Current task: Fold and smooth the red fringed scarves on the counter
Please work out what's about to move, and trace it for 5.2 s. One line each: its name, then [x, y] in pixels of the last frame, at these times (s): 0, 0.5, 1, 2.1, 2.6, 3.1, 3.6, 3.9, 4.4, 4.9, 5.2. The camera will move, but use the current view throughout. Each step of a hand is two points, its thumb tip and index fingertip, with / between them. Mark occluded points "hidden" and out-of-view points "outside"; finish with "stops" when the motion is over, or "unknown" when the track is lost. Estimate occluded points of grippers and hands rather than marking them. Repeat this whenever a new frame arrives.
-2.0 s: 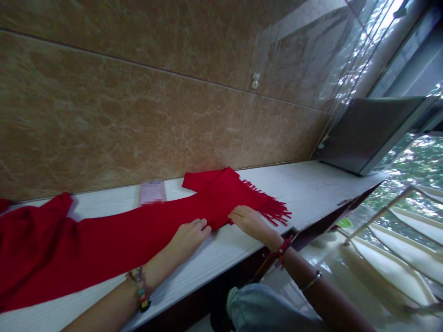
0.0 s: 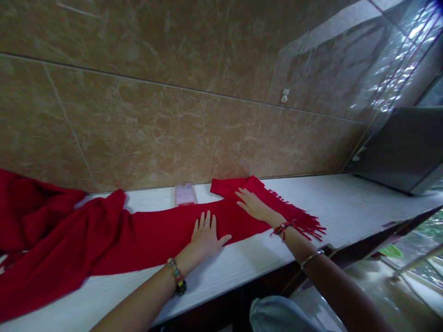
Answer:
long red fringed scarf: [181, 231] [179, 233] [166, 237] [158, 242] [163, 239] [160, 241] [170, 239] [184, 233] stops
left hand: [229, 234]/[213, 216] [172, 228]/[161, 216] [151, 227]/[149, 212] [1, 228]/[33, 202] [122, 247]/[137, 238] [75, 260]/[88, 254] [155, 242]/[159, 226] [158, 237]/[161, 222] [201, 207]/[203, 204] stops
right hand: [238, 203]/[236, 193] [196, 242]/[191, 226] [177, 248]/[172, 228] [173, 253]/[166, 239] [174, 251]/[168, 237] [175, 250]/[170, 236] [184, 247]/[176, 234] [219, 234]/[212, 221] [216, 252]/[209, 249] [215, 252]/[208, 251] [207, 250]/[200, 248]

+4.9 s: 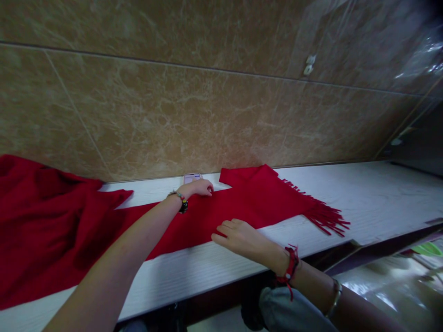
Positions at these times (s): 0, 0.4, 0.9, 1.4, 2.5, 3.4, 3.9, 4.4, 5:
long red fringed scarf: [192, 223] [192, 222] [191, 220] [191, 219] [230, 219] [199, 213] [190, 234] [180, 230] [178, 232]
left hand: [210, 196]/[212, 194] [210, 195]/[212, 194] [206, 196]/[210, 192] [208, 193]/[211, 187] [275, 174]/[280, 173] [255, 225]/[260, 216] [198, 206]/[201, 195] [113, 214]/[116, 202] [57, 182]/[64, 177]
right hand: [222, 242]/[216, 240] [214, 240]/[207, 237] [216, 237]/[215, 238] [220, 234]/[219, 236] [314, 199]/[308, 199] [317, 201]/[309, 198] [231, 214]/[228, 202] [228, 212]/[225, 208] [233, 216]/[227, 213]

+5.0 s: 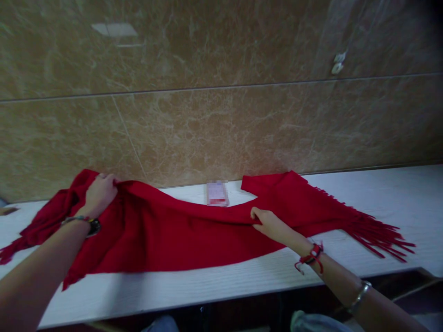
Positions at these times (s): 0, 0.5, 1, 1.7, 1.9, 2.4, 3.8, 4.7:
long red fringed scarf: [204, 236] [205, 239] [207, 240] [211, 231] [212, 227] [212, 228] [216, 227] [216, 230]
left hand: [116, 189]/[120, 185] [96, 195]/[99, 193] [114, 232]/[118, 228] [167, 216]/[166, 213] [165, 216]/[172, 204] [192, 247]/[199, 237] [185, 236]/[199, 228] [188, 256]/[187, 260]
right hand: [256, 225]/[251, 220] [255, 231]/[250, 226] [266, 243]/[265, 247] [250, 197]/[249, 198] [251, 196]/[248, 195] [250, 243]/[240, 232] [258, 237]/[251, 236] [263, 250]/[254, 246]

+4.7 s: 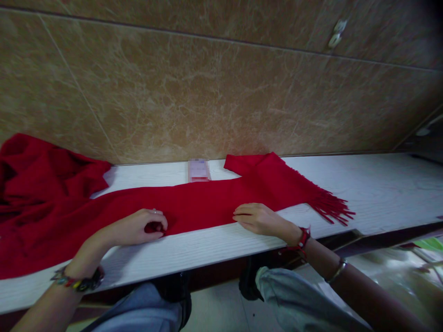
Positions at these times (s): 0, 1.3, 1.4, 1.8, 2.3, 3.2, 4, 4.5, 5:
left hand: [164, 232]/[163, 236] [225, 213]/[224, 198] [224, 213]/[222, 198] [225, 214]/[215, 196] [176, 196]/[174, 186] [191, 213]/[191, 201] [187, 218]/[198, 211] [191, 219]/[194, 219] [190, 226]/[191, 226]
right hand: [239, 223]/[232, 220] [246, 211]/[240, 195] [246, 204]/[240, 190] [232, 192]/[233, 181] [215, 201]/[213, 188] [220, 207]/[215, 193] [227, 219]/[220, 212] [224, 213]/[224, 216] [225, 218]/[224, 221]

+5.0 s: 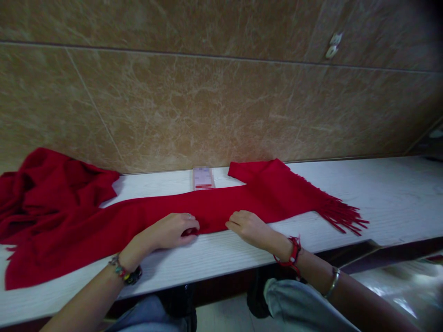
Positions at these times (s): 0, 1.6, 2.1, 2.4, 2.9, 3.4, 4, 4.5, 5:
long red fringed scarf: [203, 210] [198, 214] [189, 218] [180, 217] [177, 220] [177, 221] [177, 222] [175, 222] [186, 219]
left hand: [196, 235]/[197, 236] [177, 209]/[169, 199] [134, 221]/[134, 207] [106, 244]/[114, 226] [127, 248]/[145, 239] [108, 257]/[129, 252] [109, 264]/[124, 263] [144, 238]/[153, 234] [162, 242]/[168, 222]
right hand: [230, 227]/[229, 230] [220, 210]/[221, 196] [215, 213]/[214, 196] [185, 251]/[175, 234] [190, 241]/[184, 239] [197, 241]/[191, 242] [198, 237]/[194, 240] [200, 240]/[192, 243] [207, 249]/[195, 230]

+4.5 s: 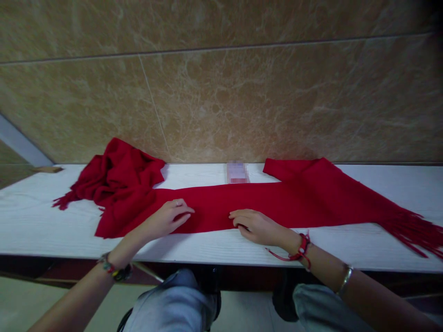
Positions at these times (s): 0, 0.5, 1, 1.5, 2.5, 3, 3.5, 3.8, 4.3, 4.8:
long red fringed scarf: [216, 207] [224, 206] [230, 206] [237, 205] [225, 207] [225, 206] [219, 209] [219, 208] [219, 203] [216, 204]
left hand: [191, 216]/[196, 214] [203, 222]/[207, 207] [209, 223]/[213, 207] [227, 220]/[231, 205] [204, 201]/[201, 189] unknown
right hand: [239, 227]/[231, 229] [246, 236]/[234, 217] [258, 236]/[247, 216] [267, 219]/[259, 203] unknown

